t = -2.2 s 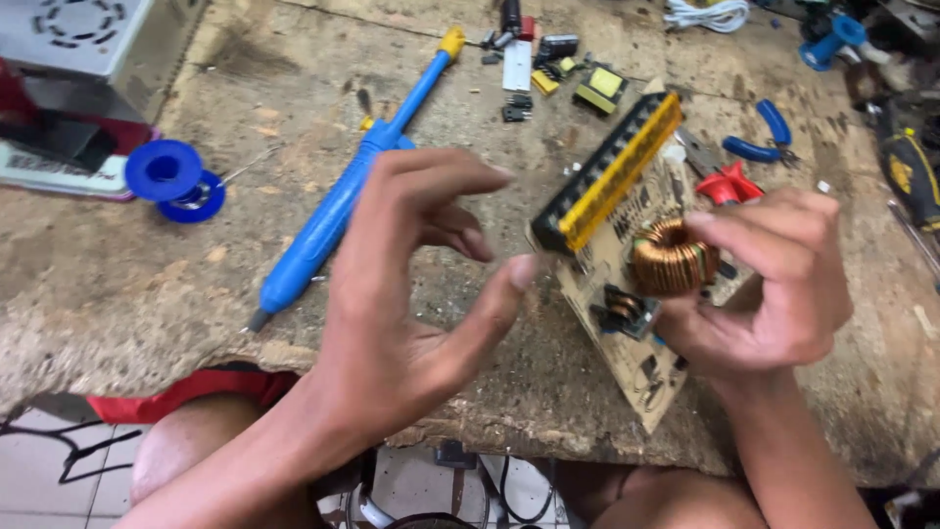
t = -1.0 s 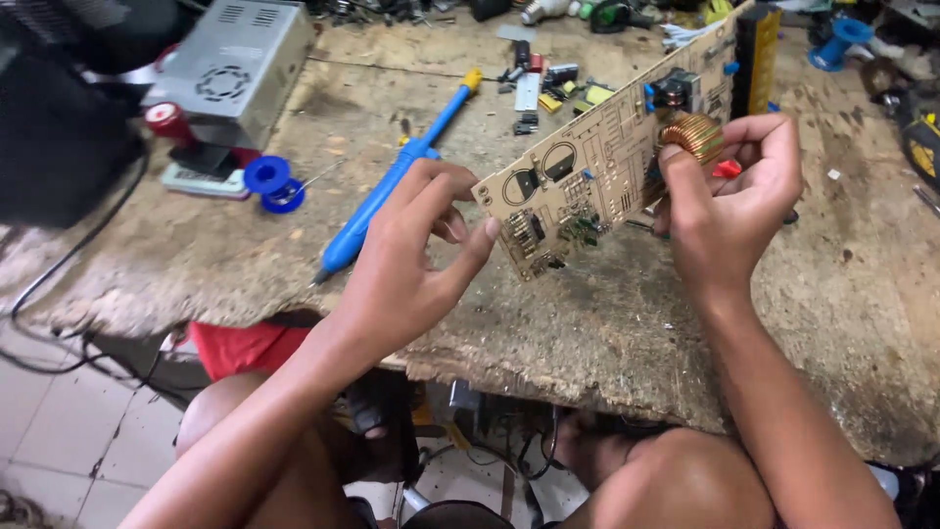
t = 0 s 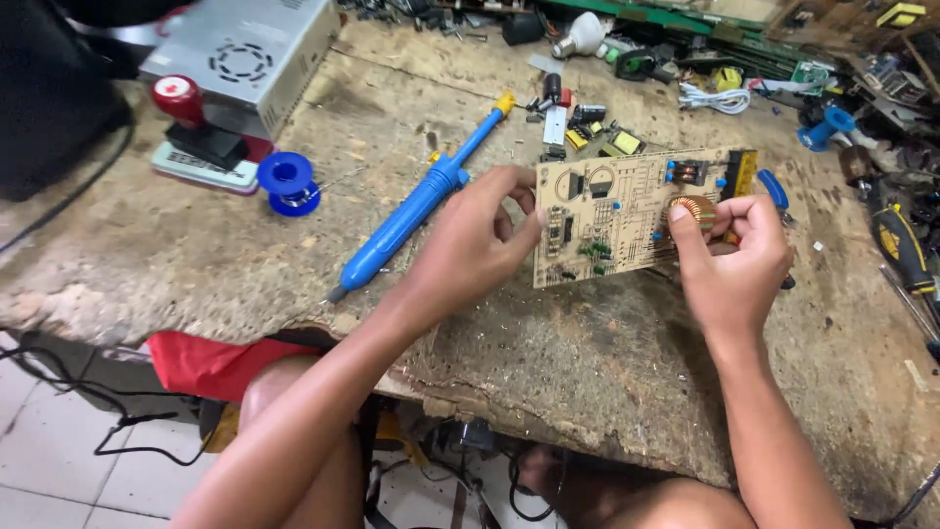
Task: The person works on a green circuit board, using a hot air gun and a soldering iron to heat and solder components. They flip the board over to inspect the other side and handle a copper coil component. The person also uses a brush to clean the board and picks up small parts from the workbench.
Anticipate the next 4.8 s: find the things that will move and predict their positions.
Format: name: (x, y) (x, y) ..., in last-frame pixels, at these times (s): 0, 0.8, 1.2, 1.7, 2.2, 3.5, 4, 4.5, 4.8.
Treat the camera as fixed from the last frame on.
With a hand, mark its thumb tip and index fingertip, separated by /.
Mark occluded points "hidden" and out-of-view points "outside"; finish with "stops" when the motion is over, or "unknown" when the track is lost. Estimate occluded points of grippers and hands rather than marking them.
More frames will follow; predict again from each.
circuit board with copper coil: (639, 215) (573, 235) (582, 243) (563, 244) (547, 246) (566, 282) (549, 302) stops
green-handled screwdriver: (678, 273) (678, 273) (678, 273) (678, 273) (678, 273) hidden (678, 239) (574, 191) (564, 156)
left hand: (545, 219)/(543, 192) (476, 209)/(476, 178) (515, 221)/(486, 166) (517, 254)/(494, 177) (497, 253)/(494, 188) (592, 293)/(602, 232) (612, 341)/(615, 293) (589, 337)/(596, 286) (578, 331)/(580, 268)
right hand: (680, 208)/(711, 222) (613, 226)/(651, 246) (627, 225)/(662, 250) (701, 188)/(709, 199) (699, 220)/(710, 211) (703, 274)/(695, 279) (698, 247)/(682, 241) (588, 192)/(581, 190) (577, 160)/(574, 156)

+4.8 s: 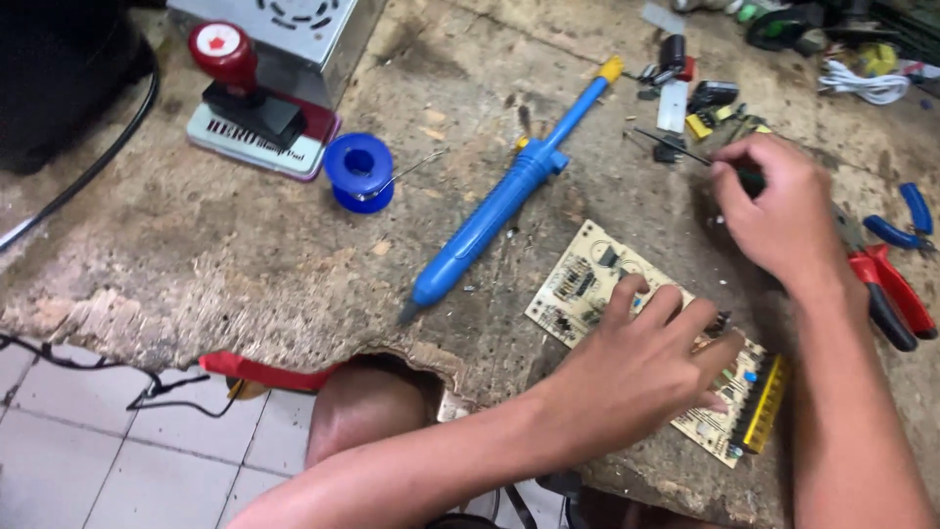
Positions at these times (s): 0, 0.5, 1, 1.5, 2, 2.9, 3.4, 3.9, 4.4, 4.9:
green-handled screwdriver: (702, 160) (691, 164) (670, 140) (674, 171) (646, 110) (753, 161) (796, 214) (846, 276) stops
blue desoldering pump: (514, 187) (514, 187) (522, 128) (513, 147) (502, 148) (520, 156) stops
left hand: (718, 403)/(732, 327) (533, 211)/(494, 165) (533, 159)/(500, 149) (519, 171)/(487, 145) (506, 184)/(477, 146) (536, 180)/(497, 141) (549, 122)/(545, 104) (596, 141)/(586, 131) stops
right hand: (720, 167)/(713, 160) (702, 167)/(694, 160) (687, 151)/(676, 140) (693, 178)/(680, 169) (670, 124)/(656, 114) (767, 174)/(762, 160) (873, 259)/(871, 245) (753, 350)/(731, 309) (731, 400)/(705, 332) (710, 395)/(690, 323)

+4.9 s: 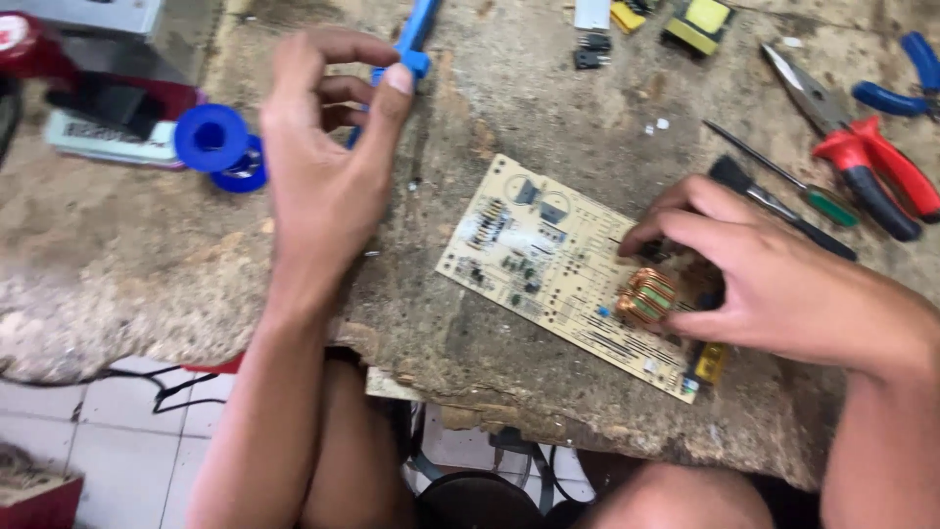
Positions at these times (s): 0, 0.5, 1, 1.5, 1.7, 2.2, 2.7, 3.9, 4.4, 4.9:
left hand: (400, 67)/(389, 58) (365, 62)/(354, 49) (419, 179)/(417, 152) (432, 198)/(421, 160) (414, 183)/(425, 160) (593, 220)/(602, 217) (605, 231)/(602, 212) (601, 219)/(598, 213) (600, 221)/(602, 220) (599, 224)/(601, 224)
right hand: (650, 334)/(624, 256) (676, 321)/(631, 270) (682, 299)/(647, 259) (729, 267)/(695, 205) (827, 161)/(833, 127) (633, 228)/(636, 205) (627, 213)/(633, 202) (626, 241)/(650, 197) (609, 241)/(644, 198) (612, 232)/(642, 198)

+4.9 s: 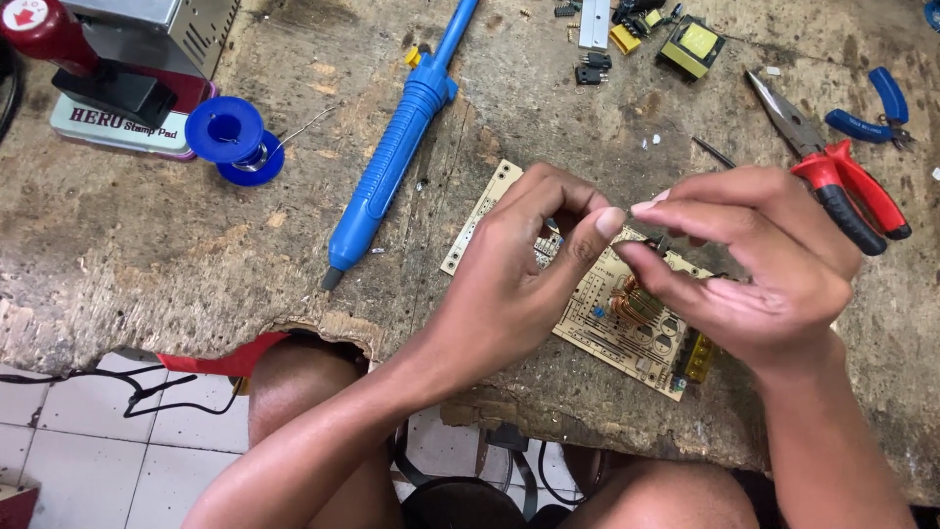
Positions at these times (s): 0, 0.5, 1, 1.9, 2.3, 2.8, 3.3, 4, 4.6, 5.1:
left hand: (611, 226)/(610, 227) (613, 229)/(611, 233) (613, 231)/(610, 233) (568, 193)/(570, 195) (572, 106)/(578, 105) (594, 79)/(620, 71) (603, 79)/(630, 54) (563, 10)/(562, 2) (515, 273)/(496, 253) (525, 285)/(498, 269)
right hand: (621, 234)/(649, 204) (618, 236)/(644, 212) (621, 239)/(646, 210) (747, 168)/(747, 153) (800, 166)/(784, 157) (887, 140)/(863, 141) (891, 141)/(878, 137) (896, 138)/(876, 137) (899, 446)/(901, 406) (908, 411)/(872, 378)

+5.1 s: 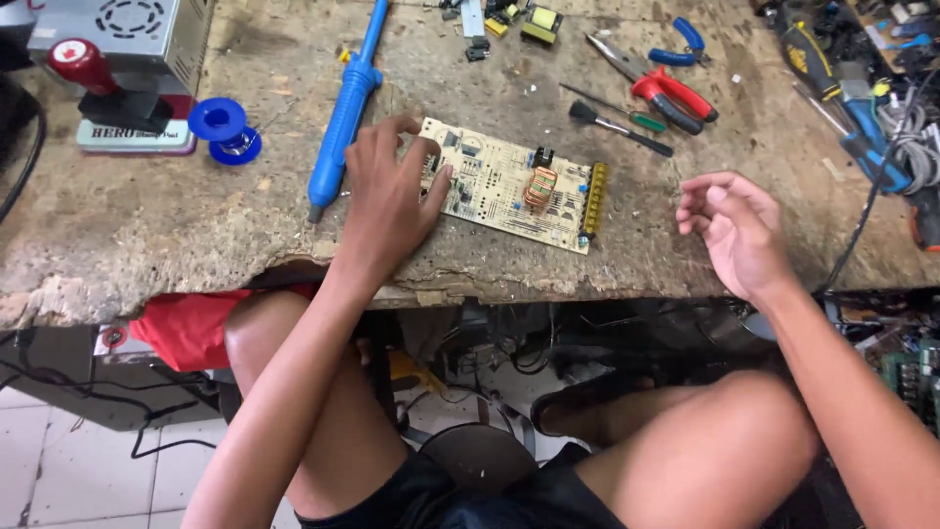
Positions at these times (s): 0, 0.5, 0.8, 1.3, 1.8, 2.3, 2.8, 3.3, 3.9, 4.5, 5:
circuit board with copper coil: (507, 185) (507, 185) (507, 185) (507, 185) (507, 185) (507, 185) (507, 185) (507, 185) (523, 106) (577, 49) (593, 47)
left hand: (447, 171)/(426, 164) (452, 173)/(434, 164) (462, 171)/(447, 159) (465, 163)/(443, 153) (446, 146)/(423, 130) (449, 140)/(423, 113) (460, 167)/(442, 151) (459, 174)/(433, 157) (464, 153)/(417, 100) (602, 158)/(542, 110) (554, 132)/(517, 100)
right hand: (708, 200)/(688, 192) (698, 214)/(690, 208) (705, 222)/(699, 211) (738, 325)/(702, 341) (463, 411)/(469, 397) (445, 408)/(453, 400) (471, 410)/(460, 390) (556, 212)/(541, 164) (572, 105)/(558, 86) (589, 80)/(616, 69) (564, 113)/(602, 91)

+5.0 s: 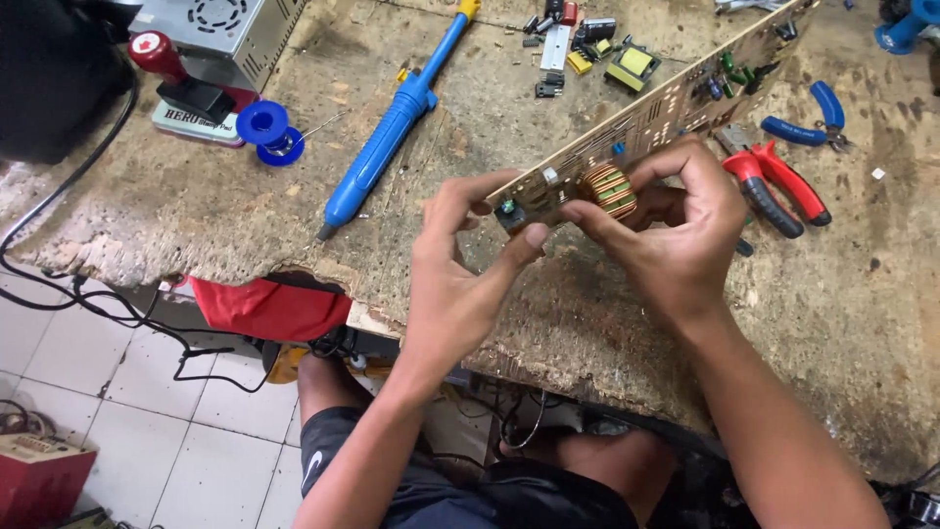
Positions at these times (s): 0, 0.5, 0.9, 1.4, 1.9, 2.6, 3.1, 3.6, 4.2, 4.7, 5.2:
circuit board with copper coil: (646, 125) (583, 132) (535, 165) (540, 179) (513, 172) (525, 190) (542, 189) (585, 211) (608, 199) (604, 215) (595, 250)
blue desoldering pump: (399, 118) (399, 118) (399, 118) (399, 118) (399, 118) (399, 118) (399, 118) (399, 118) (399, 118) (398, 119) (387, 139)
left hand: (541, 233)/(516, 181) (540, 267)/(548, 253) (534, 293)/(565, 306) (488, 322)/(539, 317) (500, 296)/(523, 298) (501, 297)/(490, 288) (521, 310)/(474, 244) (492, 260)/(498, 184) (488, 183)/(497, 112) (403, 159)/(358, 121) (365, 176)/(357, 166)
right hand: (574, 205)/(632, 186) (551, 218)/(577, 174) (595, 224)/(553, 169) (575, 236)/(565, 189) (533, 223)/(518, 188) (586, 196)/(602, 192) (575, 229)/(594, 227) (663, 156)/(690, 119) (655, 159)/(664, 145) (668, 185)/(680, 208) (667, 268)/(704, 293)

